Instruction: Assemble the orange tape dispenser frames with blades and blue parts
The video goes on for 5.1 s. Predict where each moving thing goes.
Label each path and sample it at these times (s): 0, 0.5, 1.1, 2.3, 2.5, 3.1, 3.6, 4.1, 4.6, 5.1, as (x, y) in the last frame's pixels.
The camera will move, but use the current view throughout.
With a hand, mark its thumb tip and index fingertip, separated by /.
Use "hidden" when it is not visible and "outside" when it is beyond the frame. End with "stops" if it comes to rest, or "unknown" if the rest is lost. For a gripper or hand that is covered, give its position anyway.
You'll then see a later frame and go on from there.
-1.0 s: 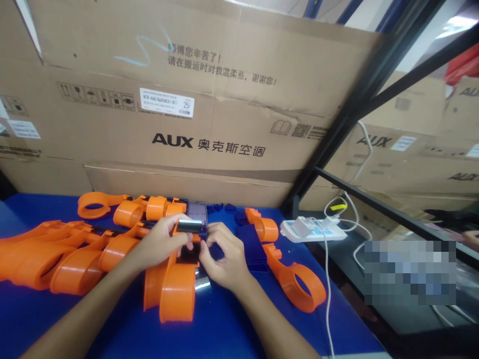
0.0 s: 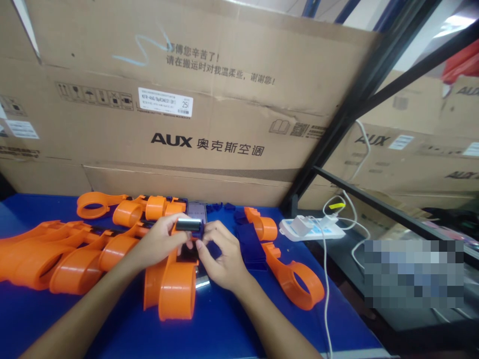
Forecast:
orange tape dispenser frame: (177, 281) (179, 281) (183, 293) (184, 289) (173, 289) (165, 270) (189, 247) (193, 249) (199, 244) (206, 244)
small blue side cap: (202, 230) (203, 227) (209, 236) (200, 238) (197, 239) (188, 224) (177, 208) (178, 212) (182, 215) hidden
translucent blue cover: hidden hidden hidden hidden hidden (226, 237) (226, 232) (211, 224) (219, 229) (219, 223)
left hand: (189, 234)/(195, 226) (192, 231)/(195, 211) (201, 241)/(201, 208) (205, 241)/(206, 221) (202, 242)/(202, 221) (190, 225)/(191, 212) (180, 210)/(188, 210) (184, 215)/(188, 211) (187, 218)/(185, 207) (193, 227)/(192, 212)
right hand: (201, 241)/(205, 249) (211, 231)/(211, 230) (216, 232)/(207, 213) (209, 228)/(210, 222) (206, 229)/(205, 225) (229, 235)/(229, 230) (236, 228)/(233, 226) (219, 219)/(217, 213) (220, 219)/(208, 211) (211, 230)/(210, 211)

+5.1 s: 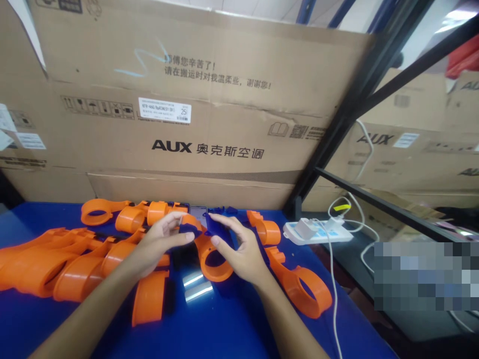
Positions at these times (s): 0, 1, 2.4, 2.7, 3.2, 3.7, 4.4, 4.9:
orange tape dispenser frame: (206, 249) (199, 242) (211, 244) (204, 249) (209, 252) (206, 235) (301, 228) (308, 222)
orange tape dispenser frame: (266, 229) (266, 229) (266, 229) (266, 229) (266, 229) (266, 229) (270, 234) (262, 210)
small blue side cap: hidden hidden hidden (219, 208) (203, 214) (197, 203) hidden hidden
left hand: (193, 232)/(192, 218) (191, 246)/(192, 213) (199, 260)/(196, 207) (198, 253)/(192, 206) (198, 243)/(194, 210) (202, 230)/(193, 204) (276, 249)/(274, 223) (268, 224)/(264, 195)
right hand: (211, 236)/(210, 216) (204, 248)/(207, 217) (220, 237)/(218, 220) (222, 223)/(221, 248) (220, 223)/(207, 240) (219, 225)/(215, 230) (318, 213)/(310, 229) (331, 216)/(313, 223)

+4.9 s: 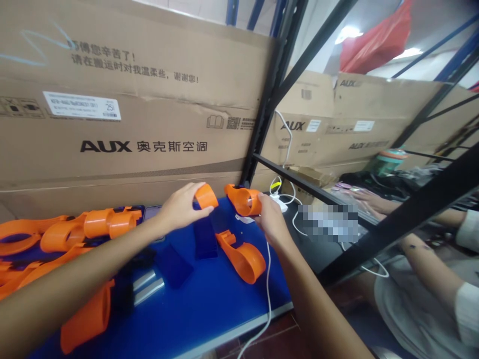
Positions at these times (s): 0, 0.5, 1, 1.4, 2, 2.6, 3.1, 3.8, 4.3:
orange tape dispenser frame: (243, 200) (227, 208) (214, 215) stops
orange tape dispenser frame: (204, 197) (154, 212) (138, 234) (156, 249) (114, 239) (113, 242) (126, 257) (130, 261) hidden
left hand: (211, 208)/(208, 183) (158, 228)/(158, 193) (140, 256)/(147, 217) (134, 237)/(143, 217) (115, 207)/(120, 215) (115, 210)/(123, 216) (129, 218)/(131, 216) (134, 221)/(141, 213) unknown

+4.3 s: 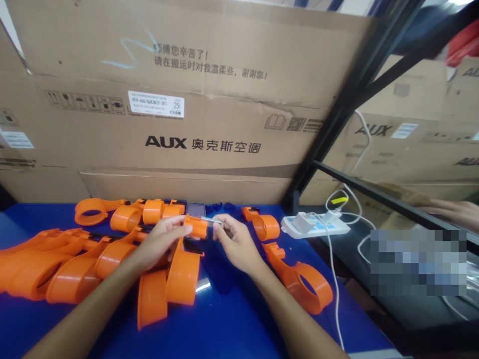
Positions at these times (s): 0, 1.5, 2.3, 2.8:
black and silver roller piece: hidden (202, 248) (205, 220) (202, 221)
right hand: (214, 222)/(211, 226) (198, 248)/(200, 244) (211, 227)/(208, 219) (211, 229)/(207, 219)

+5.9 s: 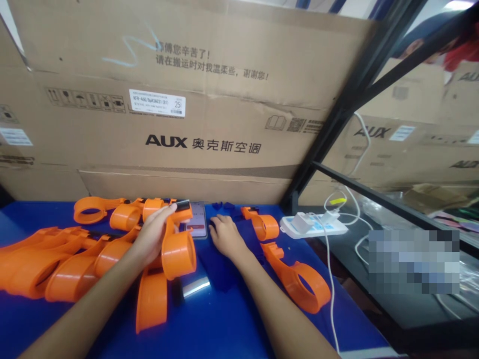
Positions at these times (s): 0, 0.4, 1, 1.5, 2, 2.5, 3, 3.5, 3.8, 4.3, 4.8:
orange tape dispenser frame: (177, 246) (178, 246) (181, 258) (185, 268) (183, 270) (184, 270) (185, 270) (186, 271) (187, 271) (179, 291) (185, 288)
black and silver roller piece: (183, 205) (182, 205) (185, 212) (188, 217) (189, 218) (188, 217) (189, 217) (189, 218) (189, 218) (196, 226) hidden
small blue side cap: hidden hidden (219, 214) (208, 221) (205, 226) (203, 225) (202, 224) (202, 222) (202, 222) (208, 232) (205, 235)
right hand: (213, 225)/(211, 219) (217, 226)/(216, 220) (218, 221)/(214, 209) (205, 223)/(211, 221) (205, 230)/(207, 228) (206, 231)/(204, 226) (206, 231)/(205, 232) (205, 231)/(203, 235) (205, 230)/(203, 232) (220, 221)/(206, 211) (208, 228)/(209, 222)

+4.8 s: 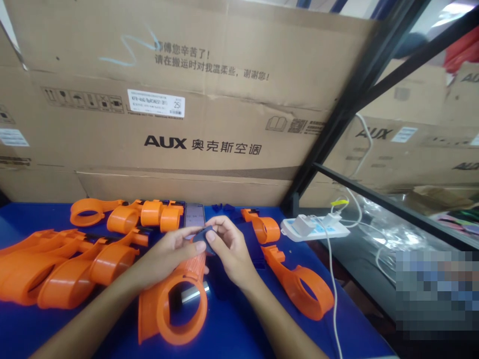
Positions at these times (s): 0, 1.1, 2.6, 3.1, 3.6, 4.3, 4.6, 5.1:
orange tape dispenser frame: (183, 294) hidden (203, 259) (206, 253) (206, 251) (202, 245) (188, 226) (180, 228)
small blue side cap: (204, 238) hidden (180, 219) (180, 222) hidden hidden hidden hidden
translucent blue cover: hidden hidden (211, 229) (221, 221) (217, 227) (215, 233) (211, 236) (205, 238)
right hand: (207, 231)/(208, 226) (210, 235)/(212, 239) (213, 223)/(204, 216) (217, 227)/(216, 210) (209, 237)/(207, 218) (208, 241)/(208, 215) (203, 248)/(207, 215) (200, 251)/(198, 222)

